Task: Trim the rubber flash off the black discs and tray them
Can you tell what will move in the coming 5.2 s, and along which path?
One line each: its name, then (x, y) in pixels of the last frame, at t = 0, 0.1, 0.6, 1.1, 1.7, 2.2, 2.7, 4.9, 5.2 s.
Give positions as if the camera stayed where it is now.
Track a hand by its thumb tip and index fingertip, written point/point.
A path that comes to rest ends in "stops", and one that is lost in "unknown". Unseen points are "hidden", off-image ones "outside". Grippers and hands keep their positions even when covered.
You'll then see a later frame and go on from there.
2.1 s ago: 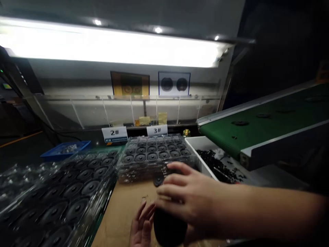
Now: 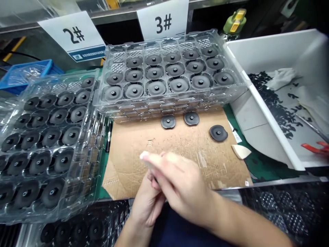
black rubber disc: (157, 175) (161, 176) (174, 178) (177, 192) (172, 190) (166, 180) hidden (160, 182) (153, 176)
cream wedge sponge: (149, 160) (164, 192) (181, 162) (169, 161) (188, 152) (187, 156) (151, 190) (182, 161) (159, 197)
left hand: (160, 176)/(160, 160) (161, 176)/(160, 160) (170, 183)/(168, 159) (164, 188)/(183, 174) (156, 191)/(173, 168) (158, 186)/(165, 161) unknown
right hand: (165, 179)/(149, 167) (166, 185)/(149, 180) (192, 180)/(176, 172) (184, 165)/(169, 165) (191, 155)/(186, 145) (188, 163)/(181, 153) (174, 202)/(155, 188) (188, 164)/(180, 156) (166, 202)/(146, 192)

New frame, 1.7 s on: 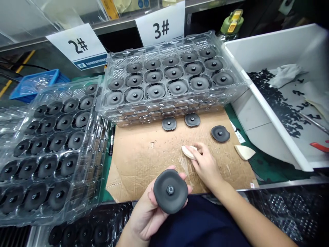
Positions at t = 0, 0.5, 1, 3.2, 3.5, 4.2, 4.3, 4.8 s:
black rubber disc: (171, 191) (165, 181) hidden (158, 183) (152, 178) (164, 186) (155, 187) (160, 190)
cream wedge sponge: (189, 152) (187, 157) (148, 192) (182, 162) (156, 198) (151, 175) (181, 152) (195, 161)
left hand: (154, 192)/(172, 169) (157, 187)/(164, 162) unknown
right hand: (191, 155)/(187, 146) (188, 164)/(180, 154) (171, 203)/(151, 190) (188, 165)/(180, 157) (163, 203)/(143, 193) (179, 178)/(157, 176) (187, 155)/(175, 148) (199, 164)/(189, 154)

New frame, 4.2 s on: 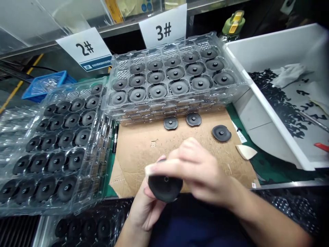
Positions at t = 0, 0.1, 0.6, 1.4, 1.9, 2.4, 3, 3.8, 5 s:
black rubber disc: (166, 181) (157, 182) (162, 184) (154, 187) (160, 187) (161, 184) (163, 178) (160, 174) (168, 177)
cream wedge sponge: (153, 169) (182, 150) (195, 159) (192, 165) (188, 171) (192, 164) (172, 172) (188, 171) (160, 198)
left hand: (155, 184)/(163, 160) (141, 188)/(156, 162) (145, 193)/(161, 164) (135, 200)/(152, 166) (142, 197)/(157, 164) (147, 191)/(158, 163) (153, 180)/(159, 160) (145, 181)/(156, 158) (172, 187)/(174, 164)
right hand: (179, 172)/(159, 170) (188, 153)/(176, 147) (199, 162)/(190, 152) (197, 162)/(189, 154) (191, 169)/(184, 162) (197, 166)/(189, 156) (185, 176)/(164, 173) (191, 169)/(184, 162) (177, 206)/(154, 206)

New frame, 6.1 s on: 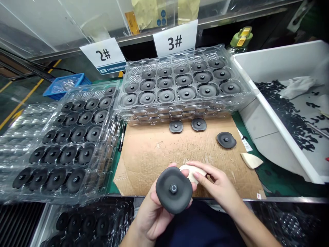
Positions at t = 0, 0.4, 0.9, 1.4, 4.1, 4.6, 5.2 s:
black rubber disc: (174, 190) (176, 187) (176, 183) (174, 185) (178, 187) (173, 187) (167, 188)
cream wedge sponge: (192, 173) (197, 174) (196, 173) (194, 175) (193, 171) (175, 177) (183, 150)
left hand: (158, 195)/(171, 169) (158, 189)/(175, 164) (164, 190)/(173, 162) (162, 191)/(172, 165) (163, 193)/(179, 166) unknown
right hand: (194, 173)/(186, 165) (194, 173)/(186, 166) (192, 174)/(186, 165) (191, 174)/(185, 166) (199, 170)/(190, 164) (179, 191)/(162, 187) (191, 156)/(180, 151)

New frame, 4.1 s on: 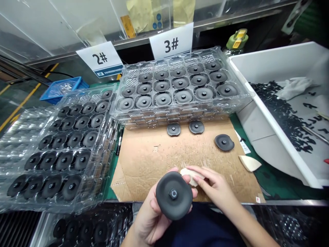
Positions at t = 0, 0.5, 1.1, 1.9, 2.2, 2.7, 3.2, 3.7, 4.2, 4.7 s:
black rubber disc: (174, 196) (170, 195) (166, 195) (169, 190) (157, 185) (163, 192) (161, 194) (160, 191) (176, 187) (173, 182)
cream wedge sponge: (190, 176) (167, 185) (183, 155) (190, 173) (156, 205) (169, 173) (186, 185) (185, 172) (183, 170) (183, 170)
right hand: (197, 175)/(188, 168) (175, 201)/(157, 197) (188, 162)/(177, 156) (192, 179)/(184, 163) (161, 212)/(145, 201) (187, 186)/(169, 177) (185, 184)/(178, 178) (190, 178)/(184, 164) (194, 190)/(185, 175) (185, 167)/(183, 179)

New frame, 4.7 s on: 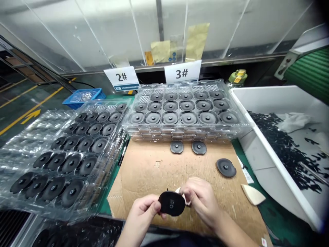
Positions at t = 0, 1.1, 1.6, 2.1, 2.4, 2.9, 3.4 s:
black rubber disc: (172, 203) (142, 98) stops
left hand: (163, 201)/(167, 218) (145, 87)/(143, 85) unknown

